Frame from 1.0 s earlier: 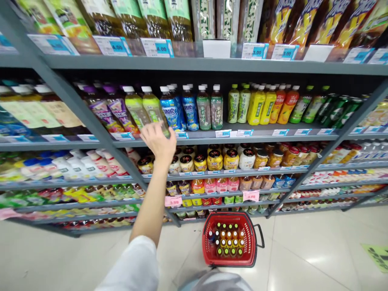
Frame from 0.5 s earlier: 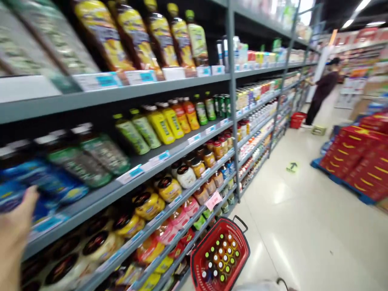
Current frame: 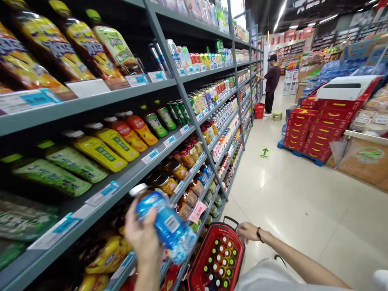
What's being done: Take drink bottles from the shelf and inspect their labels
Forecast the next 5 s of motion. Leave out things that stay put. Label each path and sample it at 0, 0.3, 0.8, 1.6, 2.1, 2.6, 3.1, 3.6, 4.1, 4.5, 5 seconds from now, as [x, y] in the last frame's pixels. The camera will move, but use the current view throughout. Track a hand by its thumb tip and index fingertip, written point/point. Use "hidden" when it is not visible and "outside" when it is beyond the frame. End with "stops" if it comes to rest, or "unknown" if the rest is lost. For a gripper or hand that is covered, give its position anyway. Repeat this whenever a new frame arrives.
blue-labeled iced tea bottle with white cap: [164, 222] [230, 193] [251, 178] [265, 167] [273, 169] [282, 172] [277, 178] [272, 181] [278, 180] [271, 181] [271, 181]
left hand: [154, 204]/[136, 198] [224, 175]/[209, 163] [252, 159]/[235, 149] [281, 150]/[262, 141] [269, 143]/[258, 141] [280, 148]/[264, 146] [271, 155]/[260, 153] [277, 157]/[261, 155] [278, 158]/[261, 151] [268, 158]/[253, 153] [268, 159]/[255, 156]
right hand: [227, 224]/[231, 233] [247, 197]/[233, 211] [272, 197]/[254, 195] [285, 191]/[265, 180] [291, 202]/[288, 186] [312, 191]/[292, 190] [304, 184]/[291, 206] [287, 209]/[283, 185] [310, 199]/[284, 194] [296, 211]/[278, 188] [290, 210]/[286, 185]

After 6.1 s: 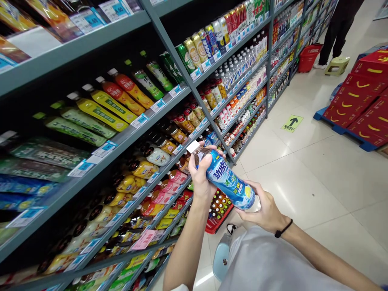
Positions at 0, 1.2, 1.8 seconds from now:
blue-labeled iced tea bottle with white cap: [224, 178] [223, 177] [225, 194]
left hand: [211, 155]/[204, 142] [222, 167]/[209, 147] [216, 186]/[213, 173]
right hand: [237, 210]/[243, 182] [235, 206]/[238, 181] [244, 213]/[237, 207]

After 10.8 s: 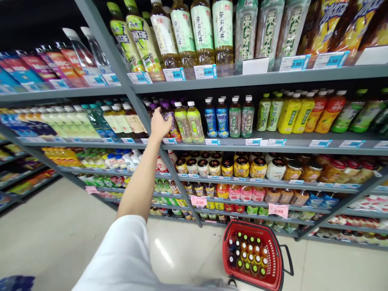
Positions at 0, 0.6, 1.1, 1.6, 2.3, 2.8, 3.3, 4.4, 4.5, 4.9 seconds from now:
purple-labeled iced tea bottle with purple cap: hidden [162, 119] [255, 201] outside hidden hidden hidden hidden hidden hidden

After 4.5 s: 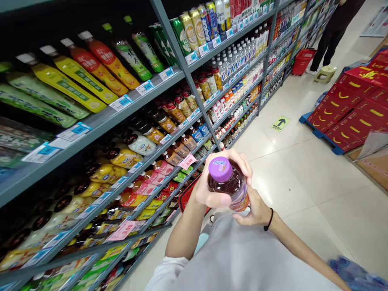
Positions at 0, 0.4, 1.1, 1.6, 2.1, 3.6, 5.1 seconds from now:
purple-labeled iced tea bottle with purple cap: [229, 184] [234, 197] [231, 194] [227, 184] [229, 172] [227, 167] [224, 168]
left hand: [231, 211]/[240, 177] [240, 261]/[254, 204] [233, 227]/[242, 186] [214, 168]/[224, 156] [216, 148]/[221, 147] [211, 145]/[221, 145] [207, 154]/[218, 149]
right hand: [231, 215]/[236, 183] [231, 214]/[235, 193] [228, 221]/[231, 195] [236, 219]/[240, 190] [237, 202]/[247, 180] [232, 202]/[244, 178] [244, 187]/[238, 182]

